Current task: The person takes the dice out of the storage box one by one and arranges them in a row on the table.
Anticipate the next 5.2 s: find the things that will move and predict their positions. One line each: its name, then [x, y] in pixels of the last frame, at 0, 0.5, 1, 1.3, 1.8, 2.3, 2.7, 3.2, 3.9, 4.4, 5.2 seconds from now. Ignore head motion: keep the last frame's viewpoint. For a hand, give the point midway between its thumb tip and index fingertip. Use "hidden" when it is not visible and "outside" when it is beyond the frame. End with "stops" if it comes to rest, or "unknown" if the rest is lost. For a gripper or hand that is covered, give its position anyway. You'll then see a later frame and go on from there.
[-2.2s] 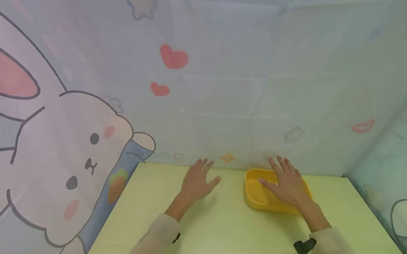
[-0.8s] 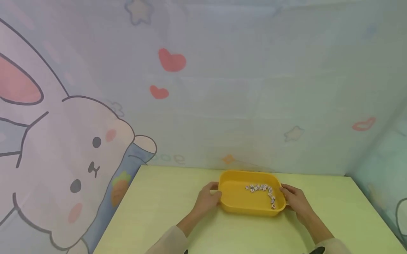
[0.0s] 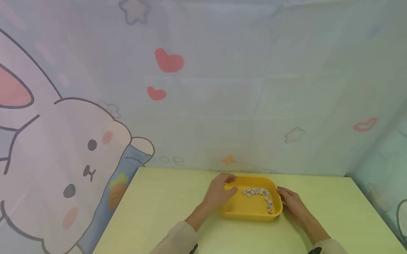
small white die: [270, 211] [270, 211] [271, 212] [271, 213] [249, 200] [226, 187] [234, 202] [258, 240] stops
left hand: [234, 180] [262, 201] [267, 206] [266, 206] [259, 197] [225, 184] [232, 199] [254, 234] [254, 235] [254, 213] [242, 189]

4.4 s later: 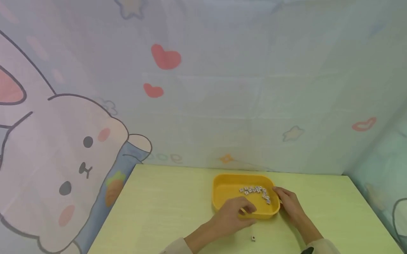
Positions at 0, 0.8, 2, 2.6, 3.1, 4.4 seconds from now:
small white die: [242, 190] [242, 191] [246, 194] [248, 236] [249, 239] [250, 239]
left hand: [251, 210] [239, 186] [243, 192] [245, 230] [246, 234] [249, 234]

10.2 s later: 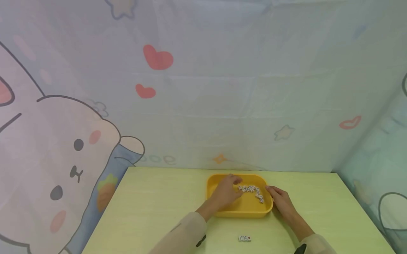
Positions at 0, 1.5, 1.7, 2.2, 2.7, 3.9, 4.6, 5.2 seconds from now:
small white die: [240, 188] [240, 192] [240, 193] [240, 196] [240, 197] [237, 235] [236, 241] [237, 240]
left hand: [239, 183] [237, 190] [237, 190] [237, 193] [237, 194] [235, 231] [233, 236] [234, 235]

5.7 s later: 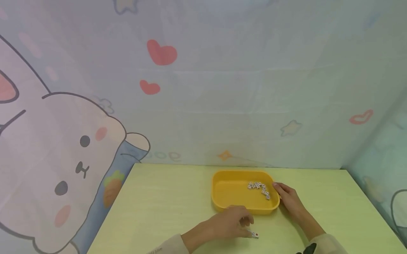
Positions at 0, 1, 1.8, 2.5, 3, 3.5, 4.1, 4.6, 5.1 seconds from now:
small white die: [249, 187] [249, 187] [251, 189] [252, 186] [247, 198] [239, 228] [239, 233] stops
left hand: [247, 223] [246, 182] [244, 186] [248, 184] [245, 196] [237, 223] [237, 228] [238, 229] [249, 202]

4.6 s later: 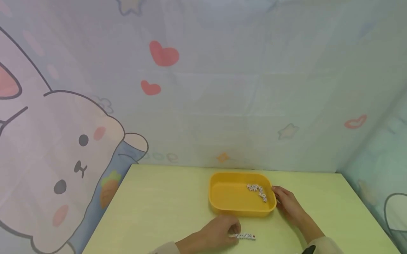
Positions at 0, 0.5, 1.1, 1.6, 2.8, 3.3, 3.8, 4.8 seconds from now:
small white die: [249, 186] [249, 186] [249, 186] [249, 186] [247, 189] [245, 198] [235, 223] [233, 236]
left hand: [235, 231] [247, 204] [249, 182] [245, 185] [242, 185] [241, 194] [233, 218] [231, 229]

